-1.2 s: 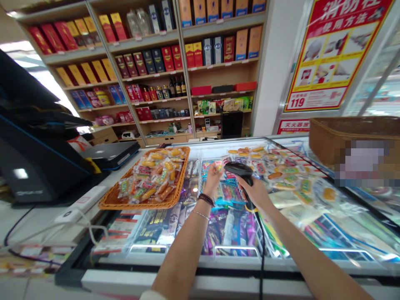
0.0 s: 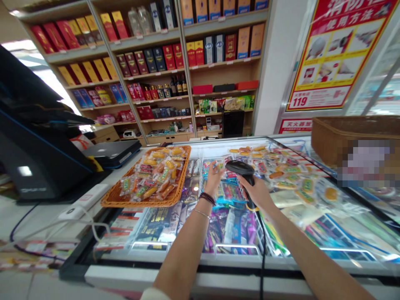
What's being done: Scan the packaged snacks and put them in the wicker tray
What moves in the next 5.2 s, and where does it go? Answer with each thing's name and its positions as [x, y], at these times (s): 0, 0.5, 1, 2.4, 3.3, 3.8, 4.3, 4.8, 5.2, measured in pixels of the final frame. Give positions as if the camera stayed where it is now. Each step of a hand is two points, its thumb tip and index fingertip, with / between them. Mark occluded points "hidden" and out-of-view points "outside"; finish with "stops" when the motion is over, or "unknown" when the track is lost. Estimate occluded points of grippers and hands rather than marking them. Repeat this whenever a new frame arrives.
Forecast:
black barcode scanner: [242, 171] [242, 171] [231, 165] [258, 162] [249, 166] [248, 167] [240, 162] [227, 159] [291, 155]
clear-wrapped snack with green label: [217, 167] [218, 166] [208, 162] hidden hidden hidden hidden hidden hidden
clear-wrapped snack with green label: hidden hidden hidden hidden [228, 162] [227, 162] [215, 156] [175, 153] hidden
left hand: [226, 169]/[217, 163] [227, 169]/[219, 162] [215, 161]/[206, 157] unknown
right hand: [237, 175]/[243, 186] [237, 174]/[243, 186] [224, 166]/[230, 176] [251, 162]/[256, 173] [242, 167]/[248, 180] [241, 168]/[248, 180] [233, 163]/[237, 172] [221, 161]/[226, 169] [282, 154]/[283, 162]

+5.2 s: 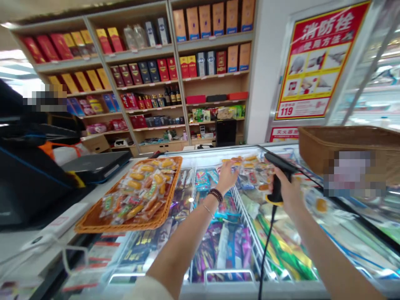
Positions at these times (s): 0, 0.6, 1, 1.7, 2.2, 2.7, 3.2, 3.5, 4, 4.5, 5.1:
black barcode scanner: [279, 167] [270, 173] [246, 180] [237, 185] [237, 185] [236, 180] [217, 173] [273, 164] [280, 170] [243, 182] [236, 187]
clear-wrapped reddish snack: hidden [231, 174] [219, 180] [213, 179] [213, 178] [179, 170] [142, 161] hidden hidden hidden hidden
left hand: [236, 170]/[238, 162] [238, 179]/[242, 176] [227, 181]/[222, 179] [221, 179]/[216, 175] [221, 178]/[216, 174] unknown
right hand: [270, 167]/[272, 174] [262, 171]/[266, 183] [240, 181]/[246, 193] [232, 188]/[239, 202] [232, 189]/[240, 203] [228, 182]/[234, 190] [210, 172]/[214, 178] [265, 164]/[267, 168] [272, 169]/[276, 180] [239, 188]/[246, 198] [233, 194]/[242, 203]

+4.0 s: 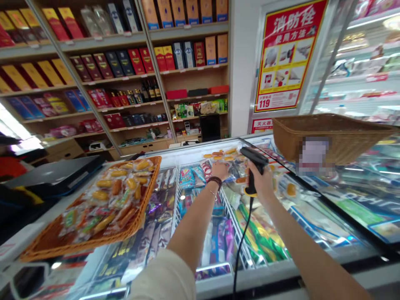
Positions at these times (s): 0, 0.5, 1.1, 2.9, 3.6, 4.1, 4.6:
black barcode scanner: [254, 161] [220, 177] [214, 183] [188, 174] [267, 156] [246, 165] [209, 185]
clear-wrapped brown snack: hidden [189, 170] [188, 170] [105, 165] hidden hidden hidden
clear-wrapped reddish-brown snack: hidden hidden hidden hidden hidden [214, 172] [185, 174]
left hand: [229, 169]/[227, 167] [195, 168]/[195, 174] [193, 167]/[192, 172] [122, 163]/[118, 162] [247, 174]/[247, 168] [222, 175]/[220, 174] [187, 169]/[185, 169]
right hand: [246, 161]/[250, 171] [216, 183]/[224, 192] [211, 190]/[221, 197] [180, 178]/[187, 182] [259, 154]/[262, 161] [238, 164]/[243, 173] [204, 191]/[215, 199]

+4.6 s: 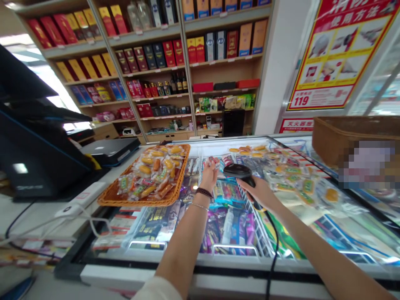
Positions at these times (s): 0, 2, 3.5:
black barcode scanner: [240, 174] [234, 157] [237, 167]
clear-wrapped reddish-brown snack: [212, 163] [153, 146] hidden
left hand: [215, 159]/[213, 159] [166, 149]/[161, 142] [219, 165]/[214, 166]
right hand: [236, 179]/[244, 188] [227, 157]/[232, 166] [231, 166]/[237, 176]

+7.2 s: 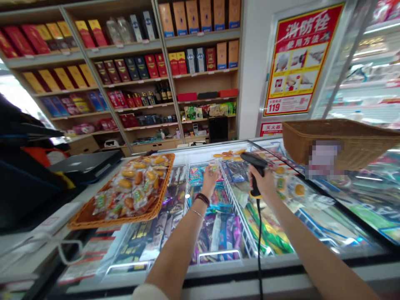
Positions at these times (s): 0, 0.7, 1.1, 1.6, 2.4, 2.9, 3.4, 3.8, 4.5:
black barcode scanner: [254, 165] [221, 173] [222, 173] [223, 172] [213, 165] [219, 161] [275, 159] [269, 159] [234, 171]
clear-wrapped yellow snack with green label: [213, 168] [203, 169] [202, 169] [202, 169] [176, 163] [147, 159] hidden hidden hidden
left hand: [222, 169]/[216, 166] [210, 171]/[203, 165] [210, 170]/[203, 165] [211, 172]/[202, 165] [183, 163]/[178, 159] [159, 164]/[159, 154] [242, 165]/[244, 158] [245, 162]/[244, 163] [221, 171]/[215, 163]
right hand: [247, 165]/[252, 175] [217, 179]/[223, 187] [217, 178]/[224, 187] [218, 178]/[224, 187] [207, 165]/[212, 172] [211, 163]/[217, 171] [270, 156]/[271, 165] [262, 157]/[264, 167] [229, 174]/[234, 184]

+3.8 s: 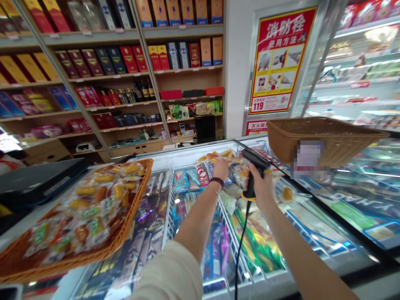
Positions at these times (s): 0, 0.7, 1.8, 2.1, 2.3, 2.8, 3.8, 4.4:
black barcode scanner: [256, 164] [218, 180] [217, 181] [216, 181] [217, 181] [216, 181] [216, 182] [213, 185]
left hand: [231, 165]/[230, 166] [204, 179]/[198, 169] [199, 176]/[193, 169] [199, 177]/[192, 168] [199, 177]/[192, 168] [201, 176]/[197, 170] [201, 176]/[197, 170] [197, 177]/[193, 171]
right hand: [248, 162]/[250, 172] [212, 185]/[219, 195] [210, 187]/[219, 197] [210, 187]/[219, 197] [211, 187]/[220, 197] [210, 187]/[219, 199] [208, 190]/[219, 201] [205, 188]/[214, 195]

